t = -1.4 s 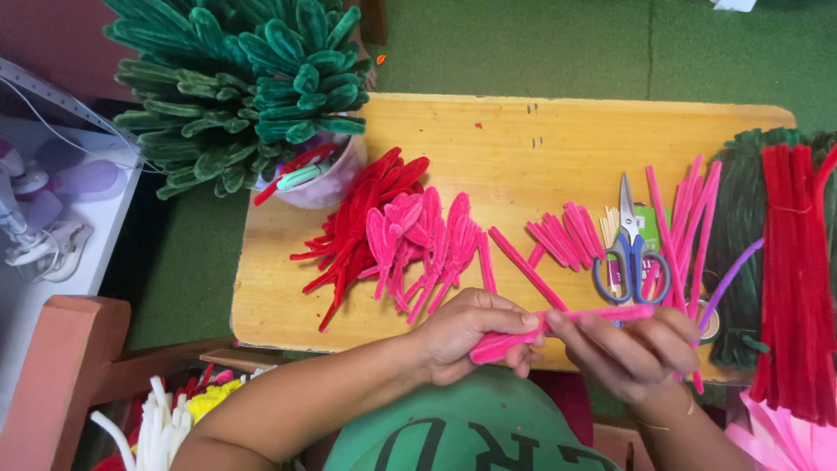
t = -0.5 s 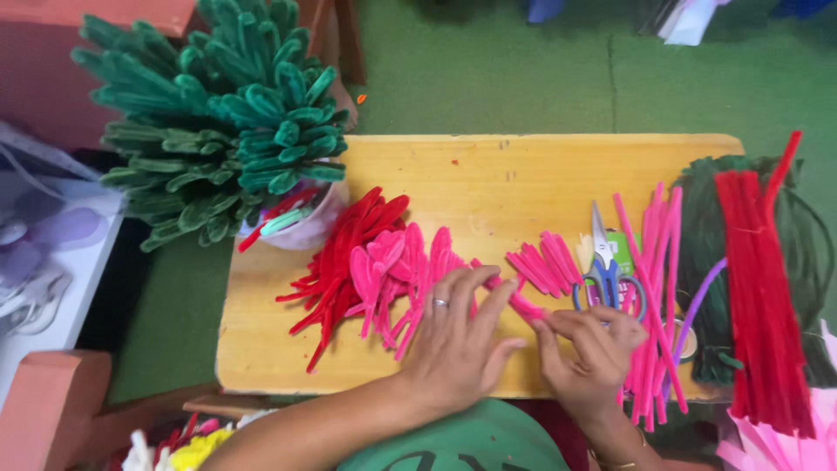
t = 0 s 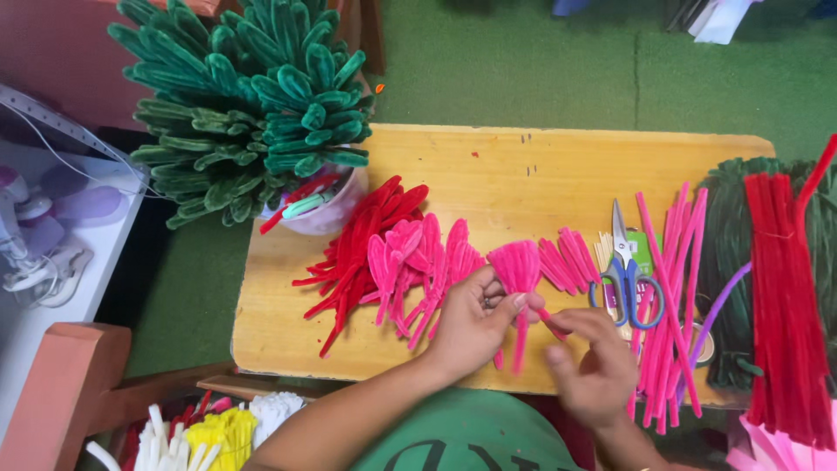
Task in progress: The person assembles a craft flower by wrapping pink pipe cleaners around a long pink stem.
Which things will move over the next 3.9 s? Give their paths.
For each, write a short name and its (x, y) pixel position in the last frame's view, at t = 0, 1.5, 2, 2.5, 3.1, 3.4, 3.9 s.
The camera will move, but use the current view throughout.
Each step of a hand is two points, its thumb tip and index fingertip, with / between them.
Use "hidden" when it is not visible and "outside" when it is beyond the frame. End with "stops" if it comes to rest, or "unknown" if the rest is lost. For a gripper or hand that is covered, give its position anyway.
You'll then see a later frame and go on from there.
pink pipe cleaner petal: (515, 268) (545, 289) (540, 304) (554, 300) (467, 252) (410, 244) (396, 260)
left hand: (524, 295)/(516, 297) (521, 305)/(518, 274) (522, 309)/(523, 296) (526, 317)/(529, 304) (437, 285)/(436, 269) (405, 276)/(389, 281) (495, 337)/(494, 317)
right hand: (549, 344)/(554, 321) (630, 264)/(559, 257) (526, 296)/(531, 280) (558, 304)/(546, 277) (603, 312)/(594, 280) (577, 314)/(579, 300) (545, 324)/(559, 316)

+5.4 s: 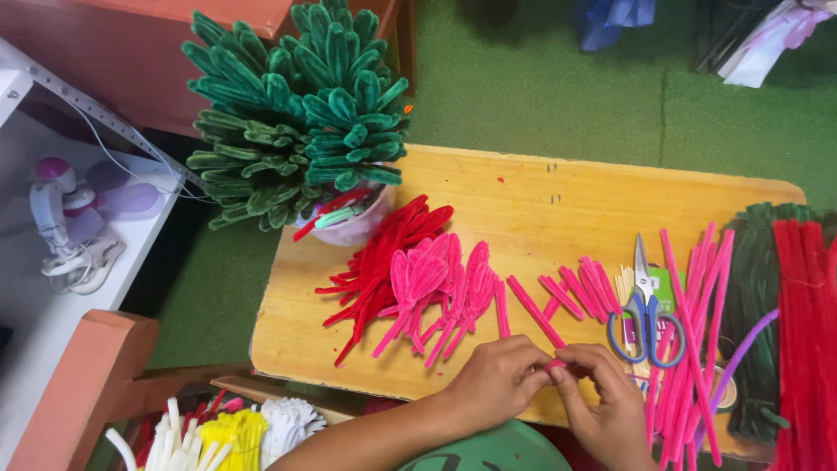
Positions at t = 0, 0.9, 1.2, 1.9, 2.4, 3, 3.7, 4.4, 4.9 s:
long pink pipe cleaner stem: (535, 313) (535, 313) (535, 313) (535, 313) (540, 322) (569, 327) (589, 372) (568, 305) (557, 278)
short pink pipe cleaner piece: hidden hidden (570, 288) (568, 323) (559, 307) (549, 288) (597, 391) hidden hidden
left hand: (554, 375)/(551, 368) (523, 347)/(520, 348) (519, 344)/(519, 344) (548, 321)/(541, 308) (523, 313)/(511, 301) (565, 326)/(560, 317) (576, 348)/(576, 342) (543, 297)/(542, 301) (526, 275)/(528, 283)
right hand: (556, 370)/(558, 360) (599, 324)/(601, 312) (574, 316)/(577, 313) (600, 309)/(598, 299) (545, 346)/(557, 339) (568, 348)/(569, 341) (578, 355)/(587, 350) (564, 311)/(578, 294) (528, 321)/(533, 307)

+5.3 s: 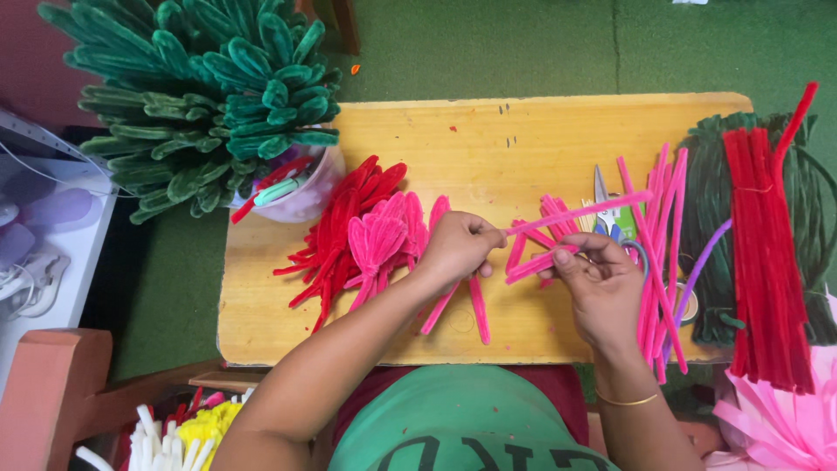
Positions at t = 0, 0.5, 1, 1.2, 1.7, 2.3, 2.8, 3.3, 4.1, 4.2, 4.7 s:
long pink pipe cleaner stem: (507, 232) (522, 249) (510, 250) (508, 244) (502, 256) (522, 236) (525, 247) (525, 254) (535, 246) (537, 249) (525, 258)
short pink pipe cleaner piece: (536, 266) (537, 249) (525, 273) (514, 272) (516, 267) (531, 238) (522, 221) (523, 243) (524, 280) (527, 288) (529, 299)
left hand: (500, 236)/(502, 245) (516, 256)/(516, 263) (507, 250)/(507, 263) (506, 242)/(500, 255) (493, 267)/(509, 264) (518, 242)/(518, 241) (524, 252)/(523, 243) (522, 253)/(523, 246) (523, 255)/(530, 245) (526, 256)/(530, 248) (510, 271)/(511, 271)
right hand: (558, 253)/(568, 241) (544, 247)/(567, 251) (547, 292)/(539, 302) (538, 302)/(525, 303) (529, 285)/(537, 270) (547, 256)/(545, 264) (529, 251)/(539, 245) (519, 259)/(527, 252) (535, 247)/(537, 251) (535, 244)/(537, 250) (524, 260)/(524, 261)

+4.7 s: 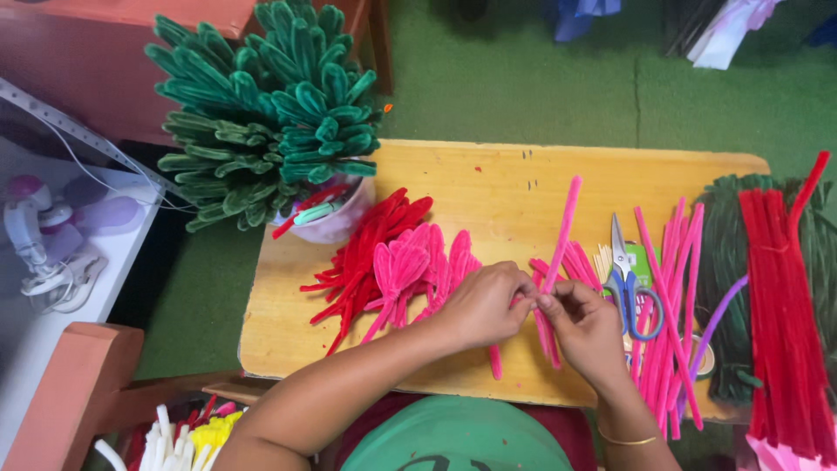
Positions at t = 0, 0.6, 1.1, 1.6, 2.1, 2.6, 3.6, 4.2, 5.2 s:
long pink pipe cleaner stem: (543, 293) (541, 307) (548, 296) (543, 302) (538, 302) (542, 293) (560, 319) (545, 312) (514, 319)
short pink pipe cleaner piece: (544, 334) (553, 352) (550, 344) (532, 352) (533, 337) (552, 263) (584, 278) hidden hidden
left hand: (527, 304)/(528, 305) (532, 311)/(529, 313) (532, 307)/(520, 315) (522, 313)/(511, 323) (522, 311)/(513, 319) (522, 300)/(523, 300) (553, 321)/(564, 319) (540, 306)/(546, 309) (525, 320)/(537, 284)
right hand: (541, 296)/(542, 297) (538, 317)/(550, 287) (563, 305)/(542, 299) (546, 311)/(541, 305) (536, 309)/(533, 309) (545, 303)/(543, 308) (573, 319)/(574, 331) (557, 308)/(552, 309) (548, 321)/(513, 308)

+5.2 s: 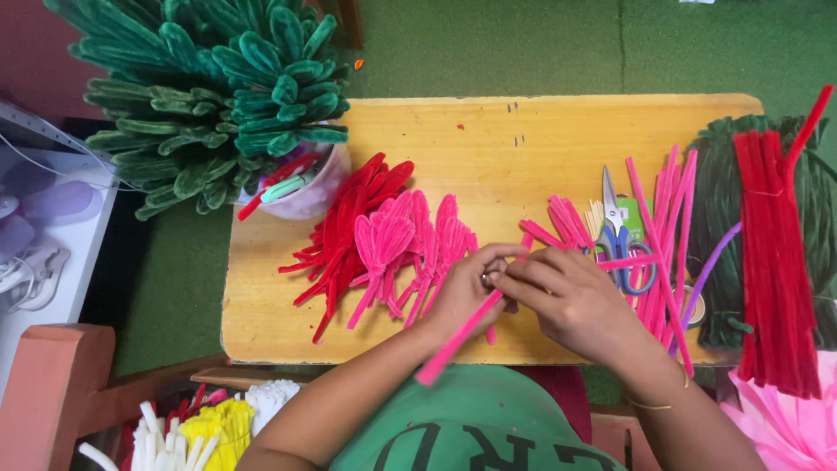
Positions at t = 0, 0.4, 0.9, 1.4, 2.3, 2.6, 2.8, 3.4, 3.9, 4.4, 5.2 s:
long pink pipe cleaner stem: (504, 288) (469, 228) (470, 231) (522, 255) (534, 263) (535, 265) (528, 261) (528, 266) (533, 267) (527, 266) (530, 272)
short pink pipe cleaner piece: hidden (523, 254) (546, 263) (557, 271) (520, 302) (520, 305) (521, 305) (525, 308) (528, 310) (525, 311) (535, 230)
left hand: (514, 287)/(526, 250) (465, 238)/(467, 224) (469, 239)/(469, 226) (527, 263)/(525, 248) (533, 267)/(529, 270) (536, 268)/(532, 271) (525, 266)/(519, 264) (529, 265)/(531, 266) (527, 277)/(520, 261) (526, 274)/(518, 258) (527, 285)/(524, 266)
right hand: (539, 287)/(502, 277) (570, 262)/(562, 253) (550, 266)/(551, 261) (589, 250)/(598, 238) (537, 267)/(535, 269) (539, 266)/(534, 272) (534, 263)/(528, 270) (541, 267)/(536, 273) (537, 269)/(534, 267) (528, 275)/(530, 270) (538, 267)/(533, 267)

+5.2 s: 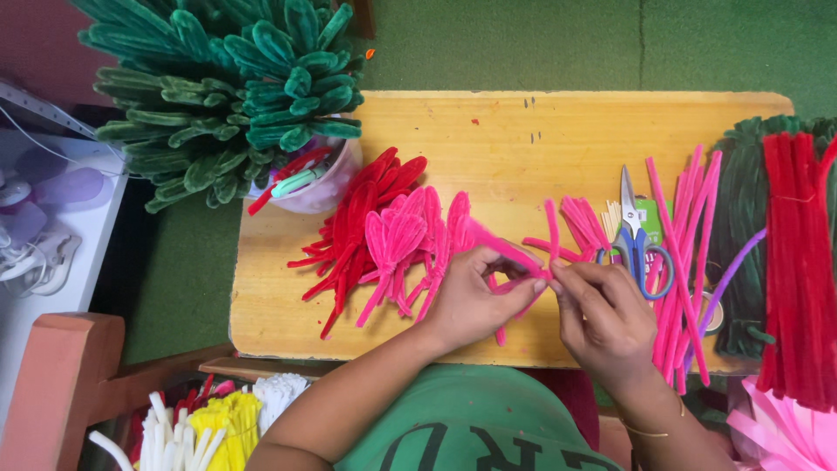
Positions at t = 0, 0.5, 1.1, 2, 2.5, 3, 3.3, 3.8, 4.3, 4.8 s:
long pink pipe cleaner stem: (547, 275) (541, 280) (526, 285) (530, 274) (553, 259) (547, 265) (551, 266) (540, 262) (552, 277) (546, 263)
short pink pipe cleaner piece: (553, 232) hidden hidden (515, 314) (536, 299) (525, 306) (528, 309) (534, 312) (540, 316) (533, 298)
left hand: (542, 288)/(540, 269) (535, 290)/(533, 246) (528, 293)/(531, 236) (538, 297)/(540, 261) (548, 302)/(550, 252) (551, 288)/(559, 278) (533, 283)/(548, 281) (547, 274)/(551, 270) (552, 280)/(553, 277) (551, 260)/(547, 263)
right hand: (554, 270)/(549, 269) (551, 281)/(549, 286) (530, 288)/(535, 289) (532, 278)/(530, 288) (553, 253)/(549, 264) (548, 256)/(551, 254) (550, 255)/(550, 265) (552, 274)/(549, 258) (568, 269)/(567, 252) (575, 278)/(569, 270)

